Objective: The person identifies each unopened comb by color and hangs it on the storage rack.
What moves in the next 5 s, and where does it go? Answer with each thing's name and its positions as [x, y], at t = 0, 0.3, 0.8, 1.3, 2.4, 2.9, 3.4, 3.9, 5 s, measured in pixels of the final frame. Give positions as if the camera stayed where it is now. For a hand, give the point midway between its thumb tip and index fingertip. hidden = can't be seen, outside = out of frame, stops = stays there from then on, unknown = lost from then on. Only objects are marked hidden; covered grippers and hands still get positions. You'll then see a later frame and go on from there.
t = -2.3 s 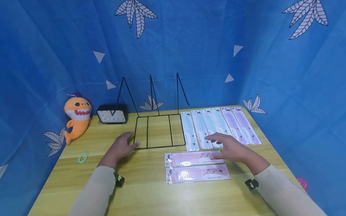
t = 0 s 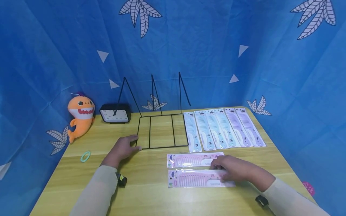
packaged pink comb: [201, 178] [201, 181] [196, 172] [181, 149] [142, 126] [140, 126] [140, 116] [141, 108] [129, 104]
right hand: [216, 174] [215, 174] [214, 167] [199, 157] [165, 134] [162, 133] [159, 128] [155, 120] [150, 120]

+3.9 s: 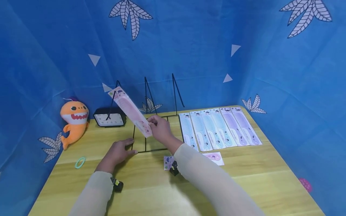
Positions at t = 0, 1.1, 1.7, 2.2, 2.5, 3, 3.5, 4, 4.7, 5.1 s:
packaged pink comb: [131, 112] [114, 108] stops
packaged pink comb: [202, 159] [202, 159] [202, 159] [202, 159] [190, 161] [192, 161] [191, 161] [192, 164] [191, 166] [190, 167]
right hand: [150, 122] [145, 123] [157, 129] [181, 148] [197, 157] [205, 159] [205, 159] [205, 162] [203, 163] [200, 160]

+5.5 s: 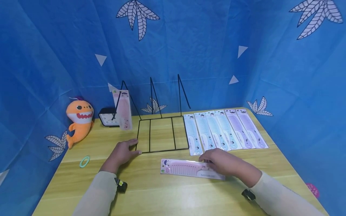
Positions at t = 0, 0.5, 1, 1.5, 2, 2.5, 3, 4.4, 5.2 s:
packaged pink comb: [192, 169] [179, 158] [155, 143] [138, 134] [137, 134] [137, 131] [138, 120] [128, 113] [129, 112]
right hand: [203, 161] [198, 156] [176, 145] [159, 138] [158, 137] [157, 136] [154, 127] [140, 123] [142, 122]

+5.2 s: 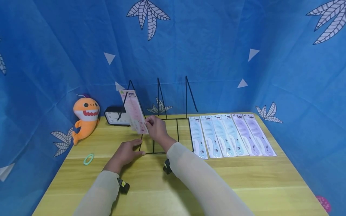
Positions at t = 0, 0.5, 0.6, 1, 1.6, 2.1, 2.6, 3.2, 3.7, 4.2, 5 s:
right hand: [147, 122] [145, 122] [145, 122] [146, 122] [161, 141] [212, 141] [256, 138] [268, 143] [268, 144] [268, 147] [276, 140]

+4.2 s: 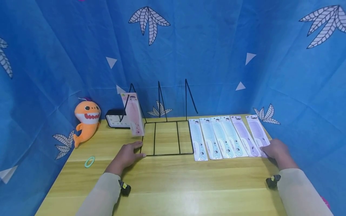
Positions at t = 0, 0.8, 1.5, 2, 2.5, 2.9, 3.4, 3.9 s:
packaged purple comb: [259, 135] [259, 133] [245, 110] [223, 119] [182, 137] [172, 137] [170, 130] [165, 114]
right hand: [266, 148] [274, 140] [254, 126] [225, 136] [196, 149] [189, 148] [185, 142] [176, 128]

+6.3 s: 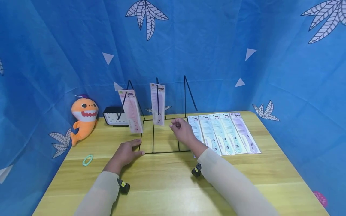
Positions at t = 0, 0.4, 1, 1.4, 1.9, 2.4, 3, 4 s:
packaged purple comb: [244, 133] [244, 133] [244, 133] [244, 133] [245, 133] [246, 132] hidden [214, 125]
right hand: [173, 124] [199, 135] [249, 136] [251, 136] [252, 137] [254, 137] unknown

